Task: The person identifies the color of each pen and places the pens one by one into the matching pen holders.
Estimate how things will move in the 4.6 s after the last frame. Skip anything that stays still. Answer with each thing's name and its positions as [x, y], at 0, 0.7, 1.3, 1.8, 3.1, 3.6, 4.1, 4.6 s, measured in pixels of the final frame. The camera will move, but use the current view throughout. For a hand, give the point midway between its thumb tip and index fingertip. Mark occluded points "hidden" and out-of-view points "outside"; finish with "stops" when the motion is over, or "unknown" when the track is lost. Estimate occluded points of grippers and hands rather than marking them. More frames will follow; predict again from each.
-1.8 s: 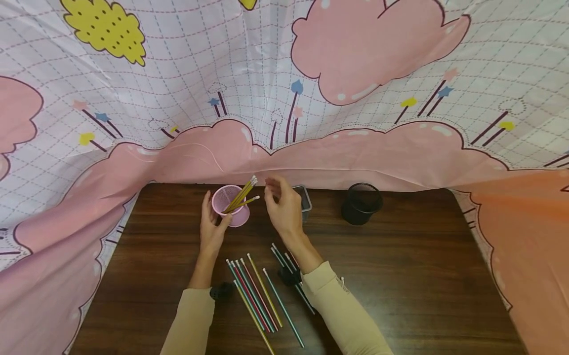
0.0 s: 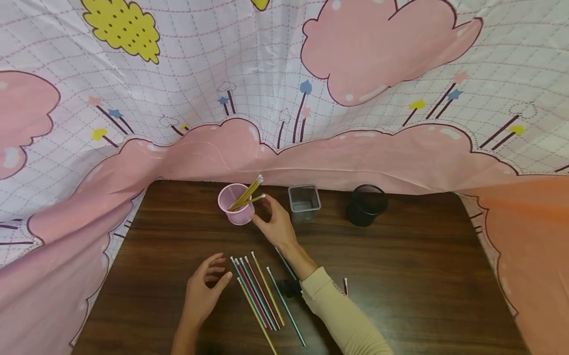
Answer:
yellow pencil: [258, 318] [258, 318] [262, 308] [259, 296] [241, 237] [224, 210] [209, 191] [210, 194]
left hand: [233, 260] [245, 282] [243, 282] [242, 269] [220, 213] [203, 190] [185, 175] [195, 172]
right hand: [262, 203] [250, 197] [243, 199] stops

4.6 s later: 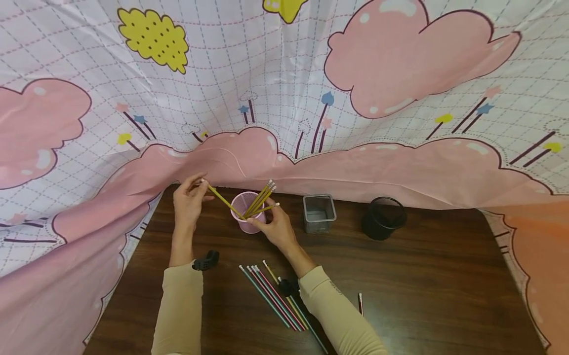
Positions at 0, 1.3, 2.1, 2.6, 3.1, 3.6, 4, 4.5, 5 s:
yellow pencil: [284, 294] [284, 294] [284, 295] [287, 291] [284, 281] [274, 273] [267, 273] [259, 266] [246, 237]
left hand: [212, 177] [262, 241] [273, 264] [274, 261] [273, 254] [264, 247] [260, 244] [253, 234] [237, 209]

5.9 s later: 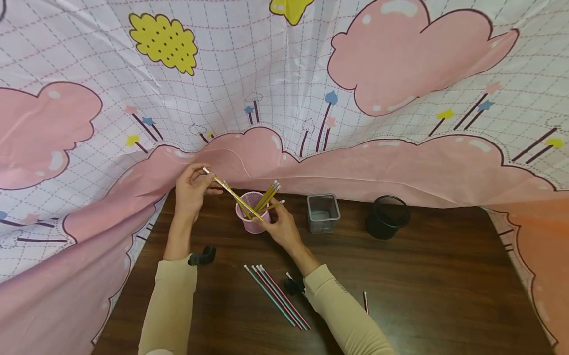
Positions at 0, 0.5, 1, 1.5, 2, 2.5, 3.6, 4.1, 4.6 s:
left hand: [219, 171] [219, 169] [232, 173] [235, 174] [251, 184] [259, 207] [258, 255] [256, 267] [256, 271]
right hand: [263, 209] [263, 208] [264, 207] [270, 207] [286, 197] [311, 188] [329, 197] stops

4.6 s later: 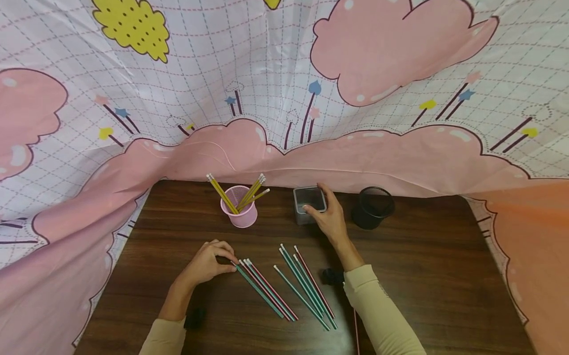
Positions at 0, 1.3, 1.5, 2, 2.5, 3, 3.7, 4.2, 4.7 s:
teal pencil: [257, 289] [245, 275] [244, 266] [248, 245] [248, 218] [256, 202] [268, 191] [278, 191] [297, 191]
left hand: [243, 266] [229, 254] [227, 248] [228, 231] [229, 209] [237, 193] [250, 180] [263, 176] [279, 176]

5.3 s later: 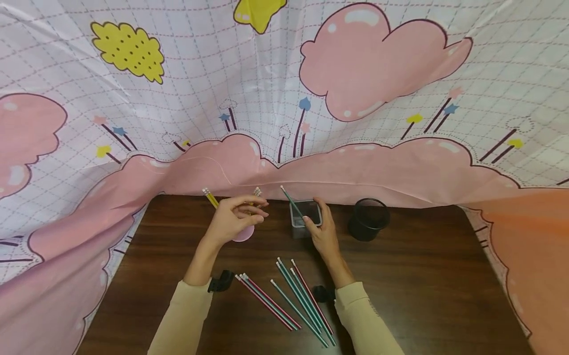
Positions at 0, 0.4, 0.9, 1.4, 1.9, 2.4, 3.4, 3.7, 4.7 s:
teal pencil: [269, 303] [269, 303] [269, 303] [269, 303] [269, 303] [270, 301] [267, 290] [267, 290] [262, 267]
left hand: [269, 208] [270, 228] [260, 245] [256, 256] [251, 272] [252, 277] [250, 266] [251, 267] [246, 248]

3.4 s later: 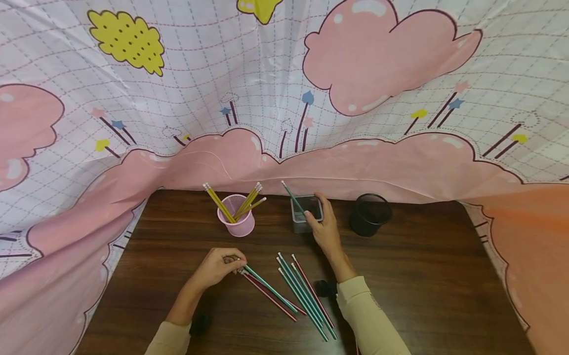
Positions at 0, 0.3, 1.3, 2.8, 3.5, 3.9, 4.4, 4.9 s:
teal pencil: [268, 286] [268, 286] [263, 263] [272, 200] [295, 197] stops
left hand: [250, 262] [251, 263] [247, 244] [254, 185] [273, 180] [273, 197] [273, 218] [277, 238]

